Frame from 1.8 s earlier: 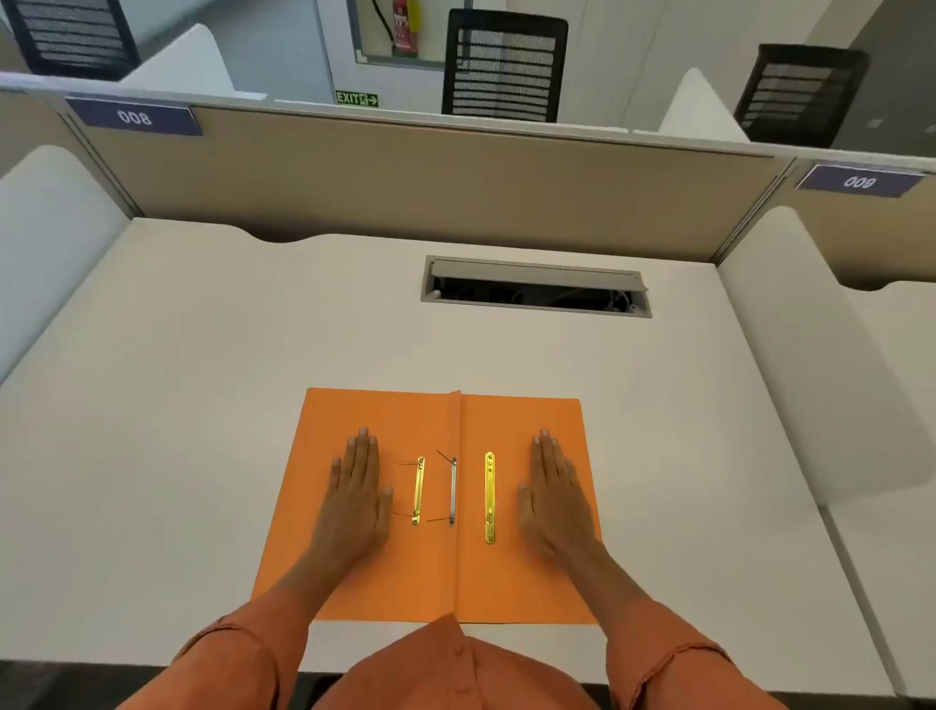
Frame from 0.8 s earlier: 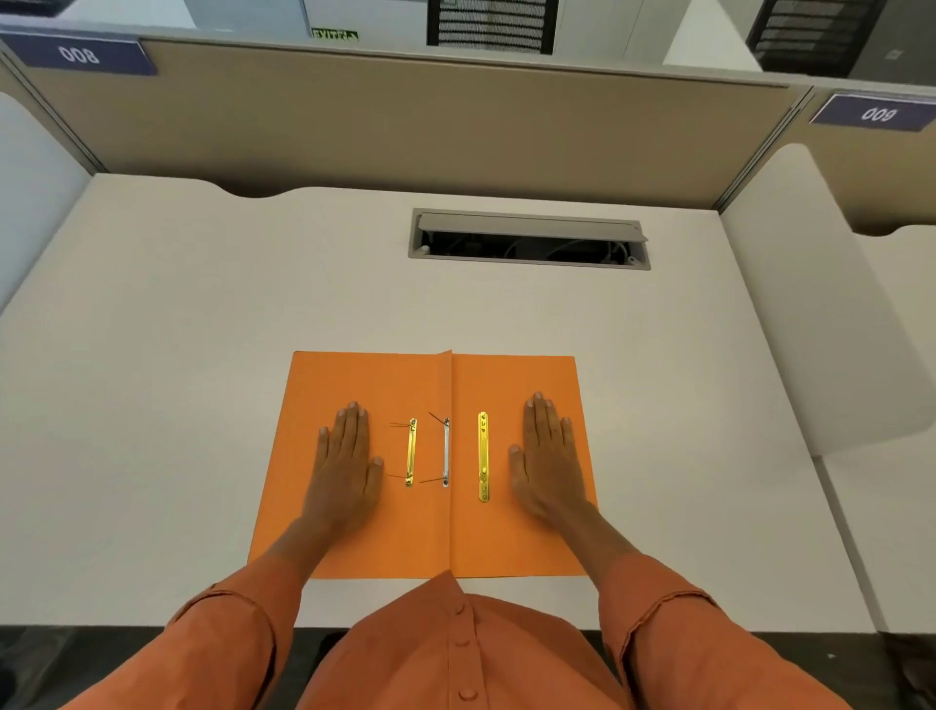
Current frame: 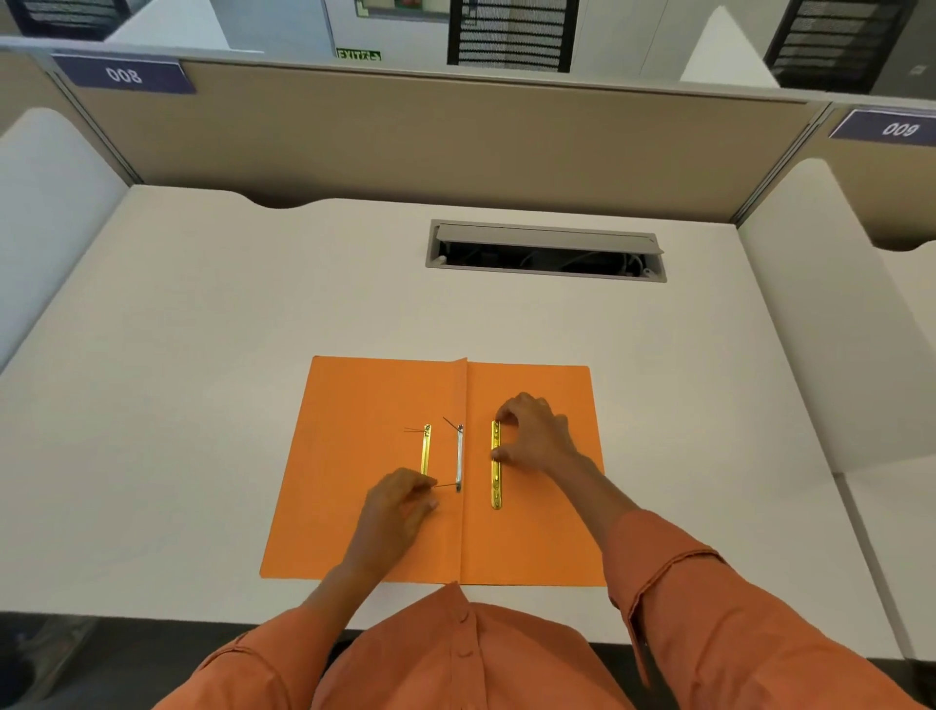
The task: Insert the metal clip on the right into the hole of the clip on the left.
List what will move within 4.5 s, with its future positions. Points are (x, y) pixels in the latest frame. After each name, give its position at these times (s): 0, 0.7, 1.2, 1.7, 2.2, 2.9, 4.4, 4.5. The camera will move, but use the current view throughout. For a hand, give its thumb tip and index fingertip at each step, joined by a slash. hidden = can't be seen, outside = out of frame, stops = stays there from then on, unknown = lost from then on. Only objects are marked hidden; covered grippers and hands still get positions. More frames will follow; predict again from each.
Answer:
long gold metal clip bar: (496, 466) (495, 467) (499, 479) (454, 454) stops
left hand: (431, 504)/(431, 489) (445, 494)/(447, 480) (445, 493)/(451, 484) (451, 490)/(459, 478) (444, 492)/(457, 480) (441, 485)/(452, 476) (441, 440)/(455, 434) (442, 440)/(456, 434)
right hand: (489, 456)/(499, 420) (487, 460)/(496, 424) (493, 461)/(496, 434) (453, 434)/(462, 405) stops

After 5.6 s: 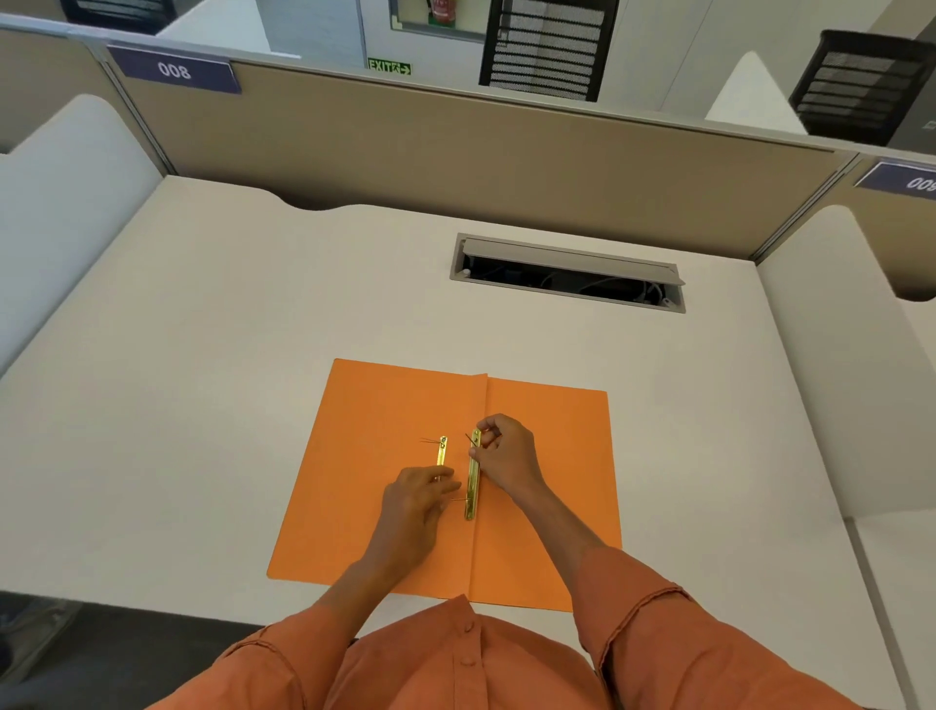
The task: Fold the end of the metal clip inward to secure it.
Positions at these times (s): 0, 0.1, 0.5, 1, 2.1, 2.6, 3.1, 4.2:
left hand: (439, 504)/(458, 487) (443, 511)/(467, 491) (445, 516)/(478, 490) (449, 520)/(475, 493) (449, 524)/(474, 495) (447, 523)/(474, 492) (445, 519)/(474, 490) (442, 506)/(473, 480)
right hand: (472, 456)/(478, 435) (472, 456)/(478, 435) (472, 449)/(474, 438) (493, 441)/(492, 442) (487, 430)/(476, 429) (483, 433)/(486, 425) (488, 429)/(494, 430) (484, 519)/(475, 509)

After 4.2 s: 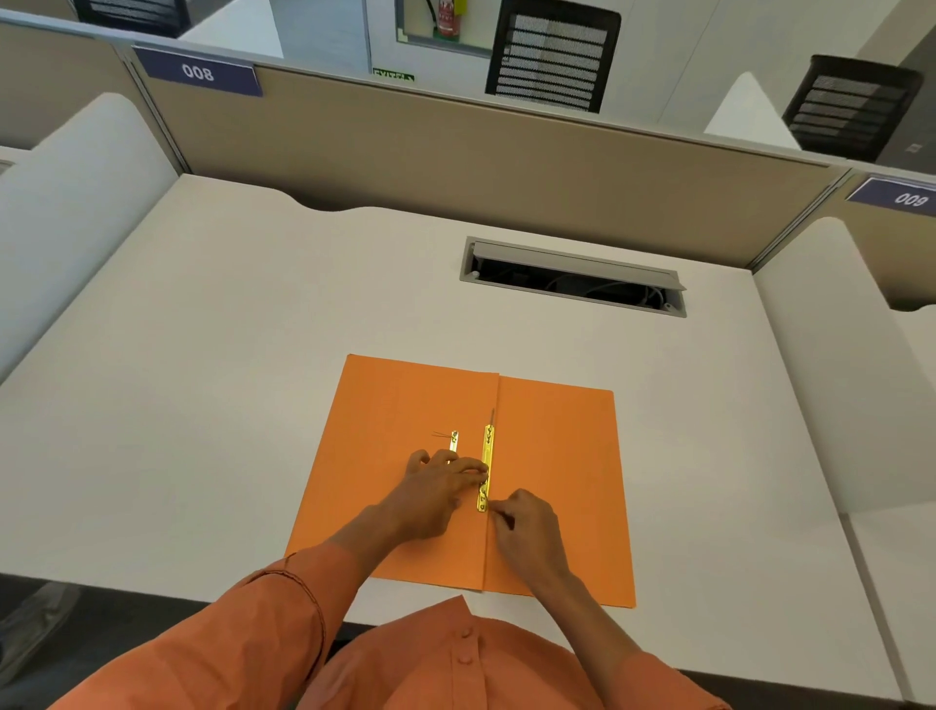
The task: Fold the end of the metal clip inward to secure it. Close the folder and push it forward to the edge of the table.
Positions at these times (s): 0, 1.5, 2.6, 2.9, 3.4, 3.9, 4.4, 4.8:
orange paper folder: (474, 477) (474, 477) (474, 477) (474, 477) (474, 477) (475, 477) (488, 480) (525, 488)
left hand: (454, 497)/(484, 473) (450, 498)/(484, 476) (449, 497)/(485, 473) (456, 503)/(482, 473) (351, 486)/(314, 467) (322, 459)/(309, 457) (332, 439)/(341, 433) (420, 438)/(425, 430)
right hand: (496, 510)/(486, 501) (478, 521)/(472, 520) (483, 527)/(482, 527) (477, 533)/(482, 530) (476, 553)/(496, 525) (476, 557)/(494, 529) (491, 552)/(504, 531) (536, 529)/(535, 522)

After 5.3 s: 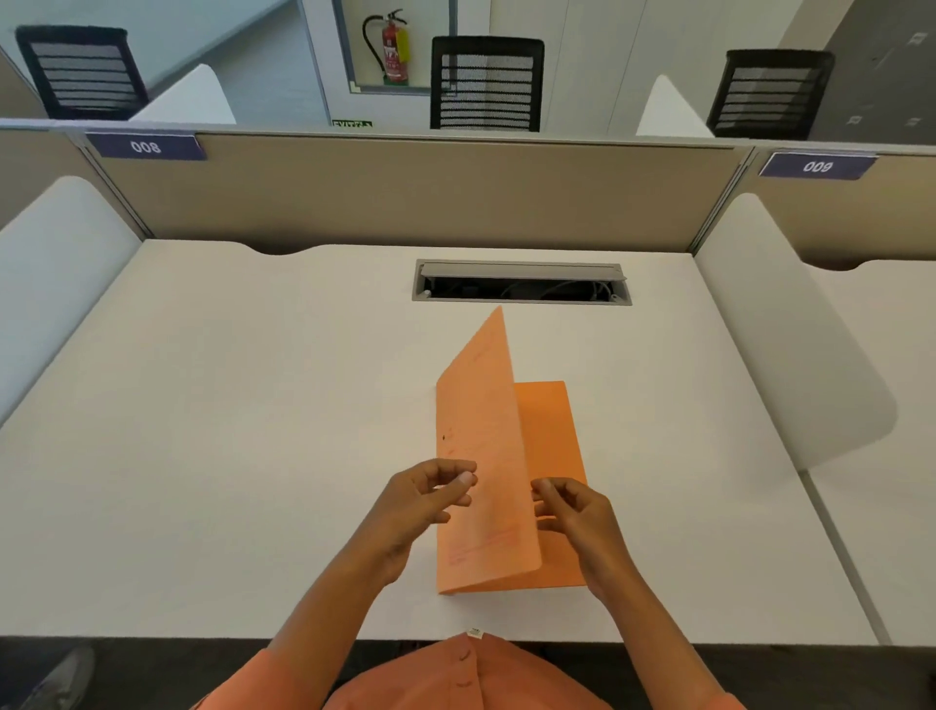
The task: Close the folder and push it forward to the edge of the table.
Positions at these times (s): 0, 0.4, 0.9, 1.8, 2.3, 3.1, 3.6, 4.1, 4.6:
orange paper folder: (505, 473) (518, 477) (512, 482) (512, 478) (513, 477) (395, 356) (311, 293) (320, 303) (339, 295)
left hand: (471, 471)/(473, 466) (425, 497)/(427, 494) (429, 506)/(422, 500) (455, 505)/(450, 487) (452, 501)/(448, 480) (320, 394)/(318, 378) (240, 316)/(238, 314) (259, 322)/(260, 318) (298, 325)/(284, 318)
right hand: (541, 480)/(532, 485) (602, 473)/(568, 490) (593, 513)/(599, 500) (588, 518)/(594, 503) (598, 513)/(590, 499) (482, 426)/(458, 378) (387, 351)/(361, 317) (376, 348)/(353, 326) (377, 336)/(377, 332)

